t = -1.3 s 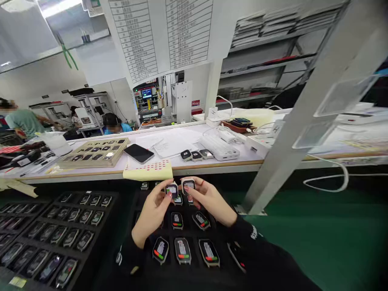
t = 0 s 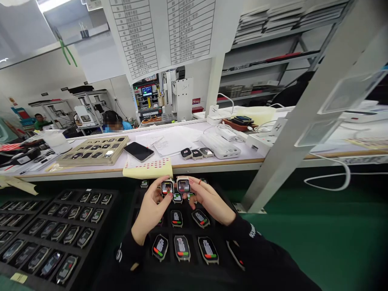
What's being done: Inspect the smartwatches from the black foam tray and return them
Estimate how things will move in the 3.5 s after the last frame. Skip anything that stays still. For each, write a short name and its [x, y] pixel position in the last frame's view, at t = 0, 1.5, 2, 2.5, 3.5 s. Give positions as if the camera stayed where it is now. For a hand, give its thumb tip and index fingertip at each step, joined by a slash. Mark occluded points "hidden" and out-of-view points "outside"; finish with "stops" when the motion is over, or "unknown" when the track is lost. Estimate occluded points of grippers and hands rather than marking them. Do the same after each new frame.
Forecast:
silver smartwatch body: [167, 188] [170, 199] [174, 201] [178, 201] [183, 201]
silver smartwatch body: [184, 186] [196, 233] stops
left hand: [172, 193]/[169, 177] [178, 212]/[168, 180] [185, 223]/[173, 184] [187, 220]/[176, 184] [193, 224]/[180, 186]
right hand: [188, 181]/[178, 179] [188, 213]/[183, 196] [182, 211]/[178, 214] [189, 212]/[185, 213] [192, 211]/[194, 218]

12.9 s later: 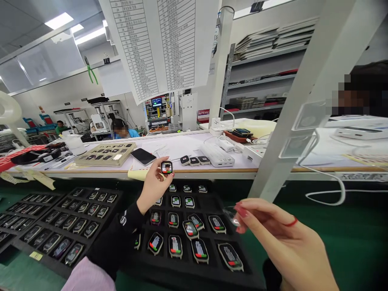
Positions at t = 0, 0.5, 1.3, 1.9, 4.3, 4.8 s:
silver smartwatch body: [166, 167] [187, 185] [203, 205] [202, 206] hidden hidden
clear protective screen film: [232, 215] [231, 206] [203, 205] [203, 206] hidden hidden
left hand: [173, 174]/[168, 159] [193, 195]/[190, 173] [207, 218]/[206, 189] [206, 218]/[205, 190] [118, 144]/[115, 142] [144, 155]/[152, 150]
right hand: [239, 208]/[241, 209] [234, 200]/[237, 199] [210, 200]/[209, 203] [210, 200]/[210, 202] unknown

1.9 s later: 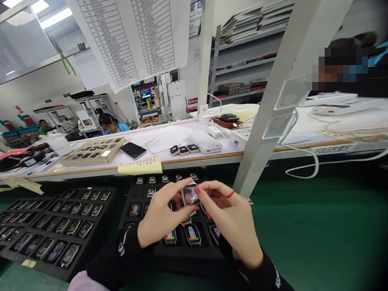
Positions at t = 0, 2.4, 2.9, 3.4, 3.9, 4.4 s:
silver smartwatch body: [183, 217] [183, 217] [183, 217] [183, 216] [189, 216] [191, 214]
left hand: [195, 206]/[192, 179] [106, 140]/[103, 139] [130, 149]/[139, 143] [185, 225]/[183, 211] [194, 238]/[194, 211] [197, 237]/[196, 208]

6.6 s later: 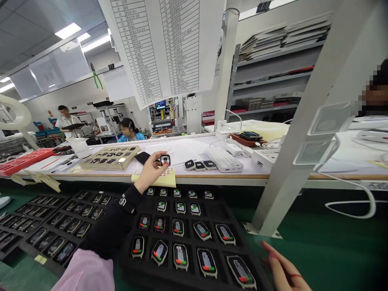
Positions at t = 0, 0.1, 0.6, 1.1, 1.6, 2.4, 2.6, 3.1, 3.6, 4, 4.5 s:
silver smartwatch body: [165, 160] [166, 161] [193, 207] [194, 211] [194, 211] [197, 214] [197, 215] [199, 223] [202, 222] [169, 203] [151, 201]
clear protective screen film: hidden [266, 231] [204, 224] [196, 213] [196, 213] [198, 215] [198, 217] hidden hidden hidden hidden
left hand: [170, 165]/[167, 154] [171, 169]/[167, 155] [197, 219]/[194, 191] [201, 223]/[197, 196] [198, 222]/[197, 197] [202, 226]/[200, 198] [203, 232]/[198, 199] [201, 235]/[206, 206] [202, 234]/[206, 204] [169, 212]/[169, 191] [151, 208]/[153, 194]

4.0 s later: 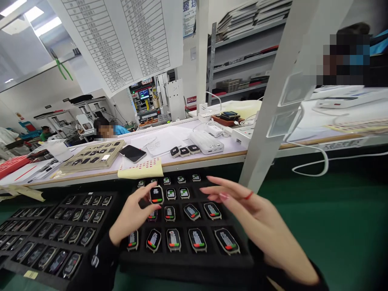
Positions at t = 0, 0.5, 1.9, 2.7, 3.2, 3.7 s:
silver smartwatch body: [156, 195] [142, 195] hidden hidden hidden [134, 194]
silver smartwatch body: [151, 196] [151, 196] [149, 197] [155, 216] [165, 198] [149, 193]
left hand: [157, 204]/[156, 182] [142, 202]/[143, 187] [155, 187]/[155, 189] [159, 218]/[157, 194] [169, 203]/[157, 180] [156, 192]/[159, 184]
right hand: [218, 192]/[207, 179] [244, 188]/[232, 181] [178, 188]/[180, 188] [172, 180]/[178, 185] [189, 178]/[179, 182] [182, 183]/[175, 184]

